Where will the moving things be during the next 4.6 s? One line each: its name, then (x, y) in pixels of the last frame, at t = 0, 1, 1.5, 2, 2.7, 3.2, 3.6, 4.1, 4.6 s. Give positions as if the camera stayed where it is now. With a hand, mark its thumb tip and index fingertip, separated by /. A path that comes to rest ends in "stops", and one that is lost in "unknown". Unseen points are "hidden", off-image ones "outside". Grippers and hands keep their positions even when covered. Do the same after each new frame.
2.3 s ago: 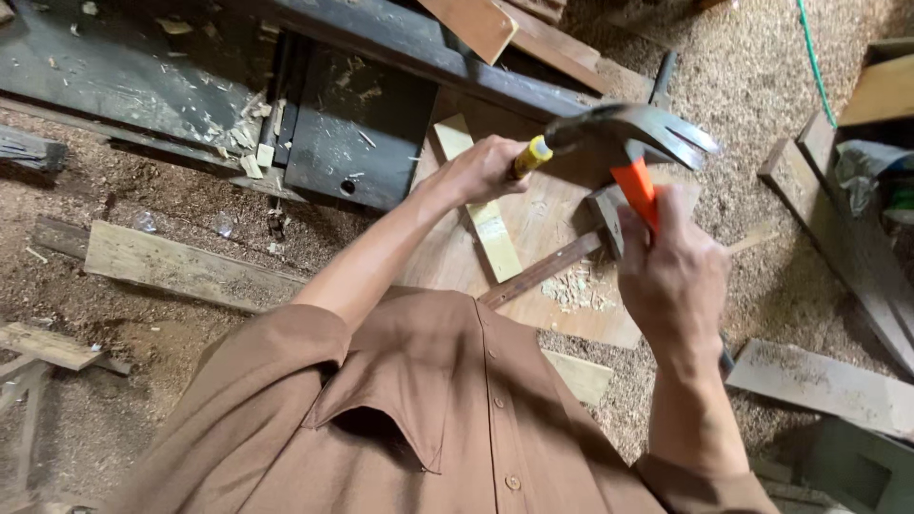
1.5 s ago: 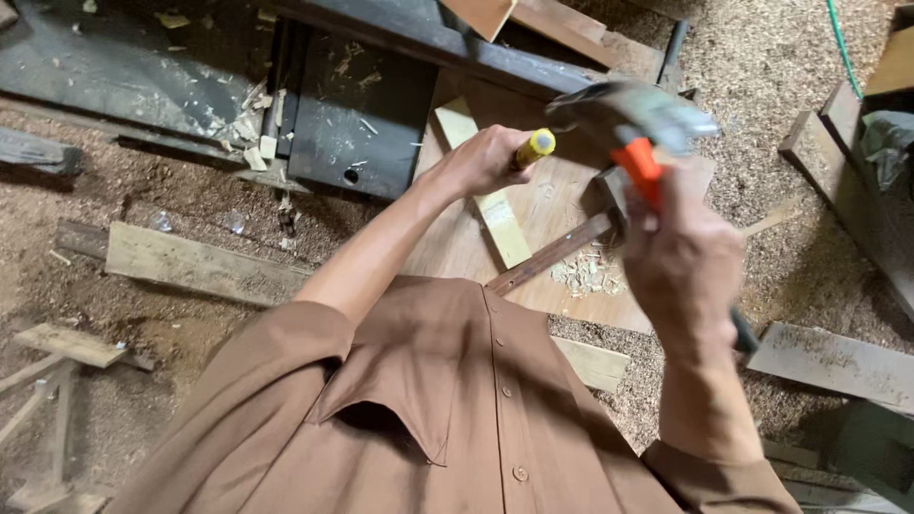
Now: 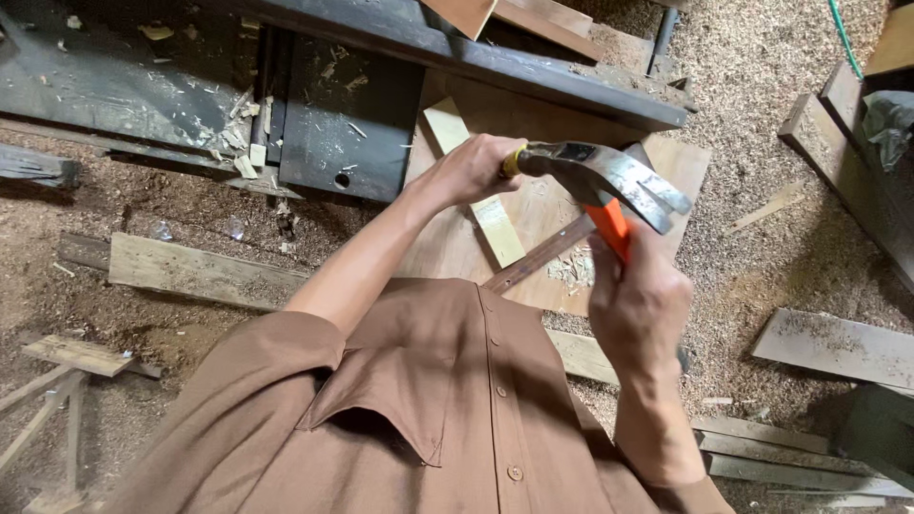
claw hammer with orange and black handle: (606, 211) (618, 230) (606, 214) (604, 255) (603, 238) (607, 231) (595, 229) (582, 234) (569, 226)
yellow-handled chisel: (513, 163) (497, 146) (517, 180) (527, 191) (511, 171) (508, 165) (488, 156) (481, 158) (500, 171)
short pale wooden plank: (483, 200) (483, 200) (483, 200) (483, 200) (483, 200) (483, 200) (495, 200) (502, 197) (519, 207)
left hand: (520, 188)/(521, 169) (501, 171)/(498, 169) (520, 198)/(524, 176) (530, 197)/(516, 184) (520, 192)/(517, 170) (512, 189)/(506, 184) (497, 174)/(498, 171) (498, 177)/(500, 176) (516, 180)/(512, 162)
right hand: (597, 238)/(618, 236) (612, 268)/(619, 264) (598, 243)/(613, 242) (589, 280)/(613, 259) (598, 266)/(621, 250) (599, 251)/(620, 238) (595, 264)/(608, 254) (575, 254)/(590, 242) (563, 248)/(580, 242)

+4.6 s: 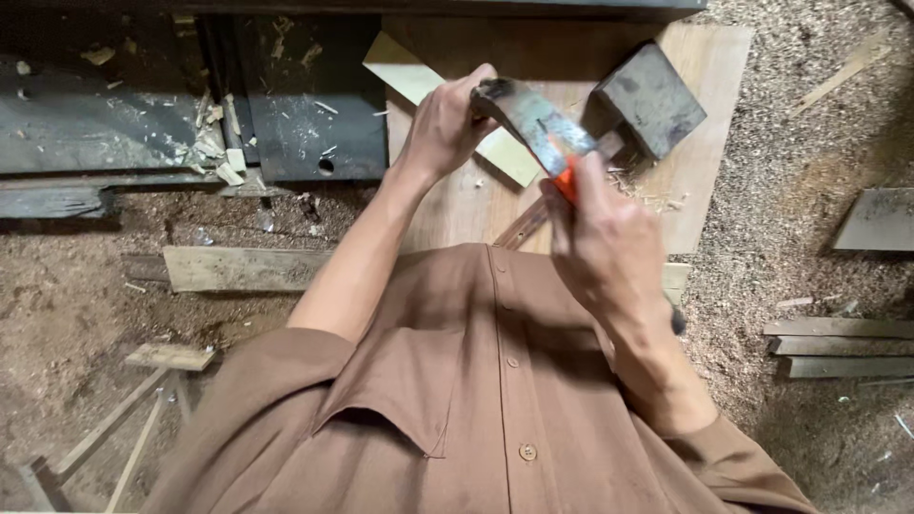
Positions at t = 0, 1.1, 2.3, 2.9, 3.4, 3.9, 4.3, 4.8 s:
claw hammer with orange and black handle: (557, 160) (552, 153) (603, 200) (572, 165) (613, 190) (596, 194) (590, 194) (548, 176)
yellow-handled chisel: (478, 103) (480, 105) (494, 106) (488, 110) (493, 106) (479, 91) (474, 94) (470, 122)
left hand: (502, 110)/(489, 89) (502, 115)/(489, 111) (506, 125)/(501, 82) (508, 123)/(500, 99) (509, 123)/(495, 104) (500, 120)/(496, 102) (504, 123)/(502, 100) (500, 121)/(493, 84)
right hand: (553, 189)/(575, 177) (551, 187)/(565, 163) (571, 197)/(583, 181) (574, 197)/(593, 166) (597, 209)/(609, 182) (573, 209)/(581, 187) (571, 211)/(576, 190) (549, 195)/(555, 176)

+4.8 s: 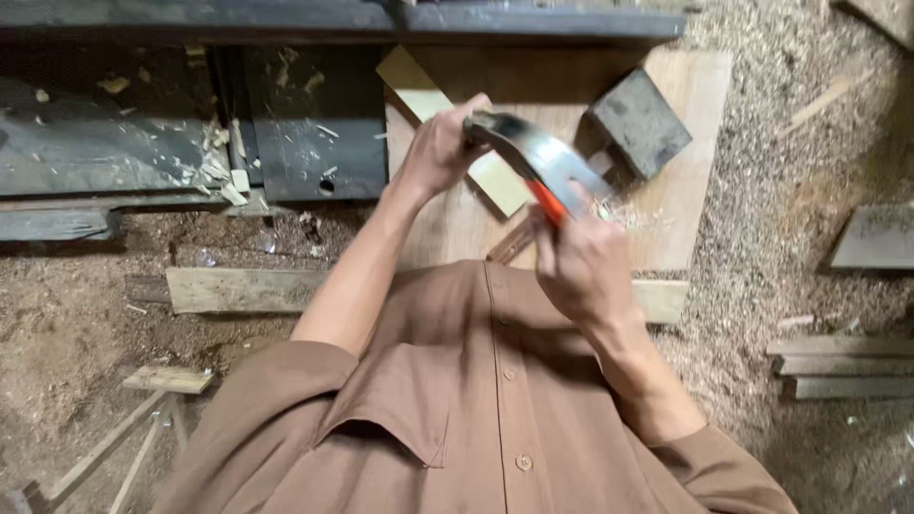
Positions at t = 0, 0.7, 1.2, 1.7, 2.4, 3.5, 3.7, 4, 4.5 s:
claw hammer with orange and black handle: (543, 186) (591, 210) (577, 200) (574, 189) (528, 208) (531, 163) (517, 160) (543, 164) (529, 169)
yellow-handled chisel: (470, 136) (479, 124) (483, 130) (485, 119) (487, 103) (486, 108) (479, 118) (483, 109) (478, 125)
left hand: (499, 135)/(492, 100) (495, 144)/(493, 121) (497, 146)/(499, 110) (502, 133)/(496, 117) (498, 127)/(494, 107) (497, 131)/(501, 91) (496, 130)/(493, 109) (495, 132)/(493, 101) (497, 133)/(495, 112)
right hand: (544, 204)/(549, 186) (576, 225)/(590, 208) (561, 213)/(569, 203) (564, 235)/(551, 208) (534, 230)/(517, 214) (537, 204)/(541, 137) (531, 196)/(533, 133) (525, 206)/(529, 140) (525, 217)/(534, 143)

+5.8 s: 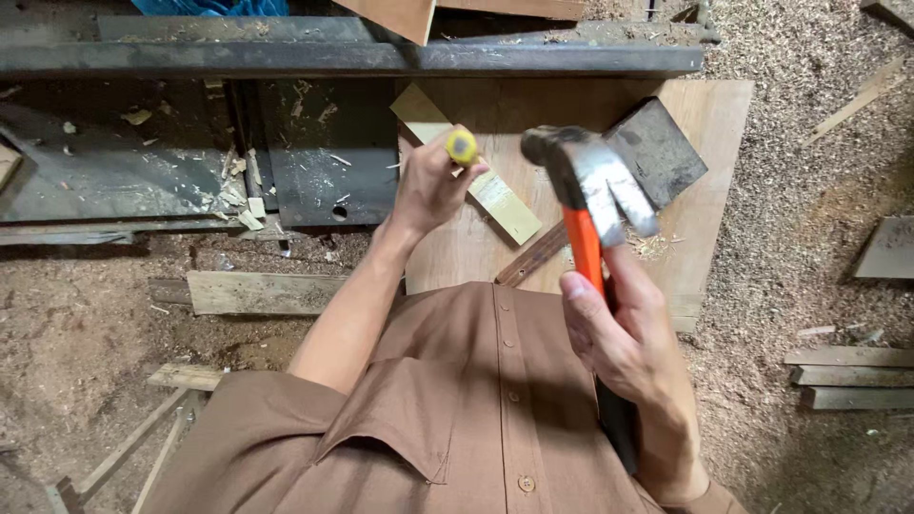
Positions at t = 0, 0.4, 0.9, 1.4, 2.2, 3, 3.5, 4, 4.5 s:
claw hammer with orange and black handle: (581, 226) (565, 222) (531, 204) (559, 222) (547, 215) (558, 224) (547, 222) (541, 214) (551, 213)
yellow-handled chisel: (461, 147) (476, 147) (475, 137) (473, 127) (488, 139) (491, 137) (478, 155) (484, 153) (488, 150)
left hand: (486, 163)/(473, 151) (492, 164)/(483, 144) (486, 157)/(494, 142) (492, 151)/(482, 137) (502, 160)/(491, 137) (501, 155)/(490, 134) (508, 165)/(499, 144) stops
right hand: (564, 272)/(566, 217) (573, 262)/(558, 200) (539, 245)/(531, 174) (562, 272)/(560, 203) (551, 255)/(547, 196) (566, 264)/(555, 208) (553, 262)/(541, 205) (550, 255)/(552, 189) (533, 268)/(549, 192)

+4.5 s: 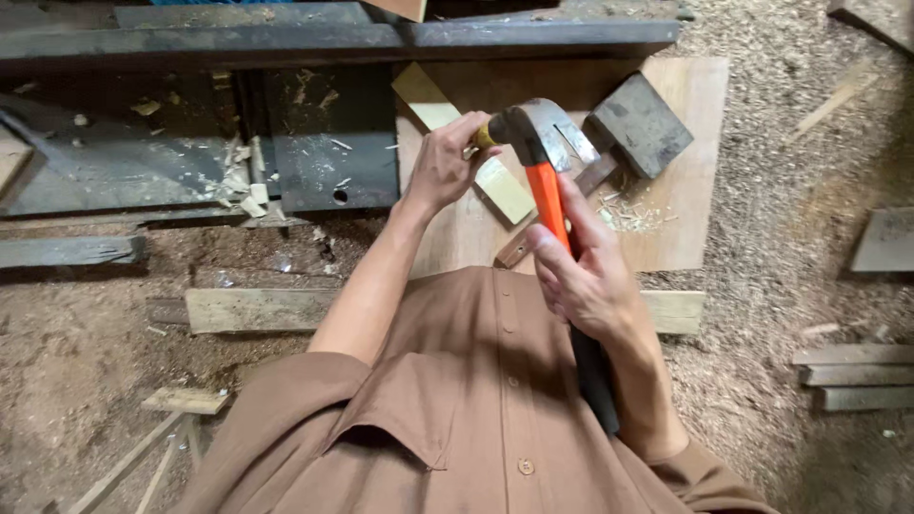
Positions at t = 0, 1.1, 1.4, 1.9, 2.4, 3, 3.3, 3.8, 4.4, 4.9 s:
claw hammer with orange and black handle: (543, 180) (503, 162) (493, 171) (497, 171) (502, 177) (505, 172) (498, 171) (500, 168) (484, 167) (506, 176)
left hand: (505, 149)/(494, 126) (499, 149)/(491, 120) (490, 152)/(488, 133) (486, 155)/(487, 129) (483, 161)/(482, 141) (493, 155)/(487, 120) stops
right hand: (527, 231)/(540, 163) (507, 204)/(523, 140) (500, 214)/(515, 150) (499, 213)/(514, 149) (504, 215)/(518, 154) (506, 209)/(521, 147) (507, 208)/(515, 148) (506, 210)/(517, 149) (495, 208)/(504, 144) (502, 212)/(516, 145)

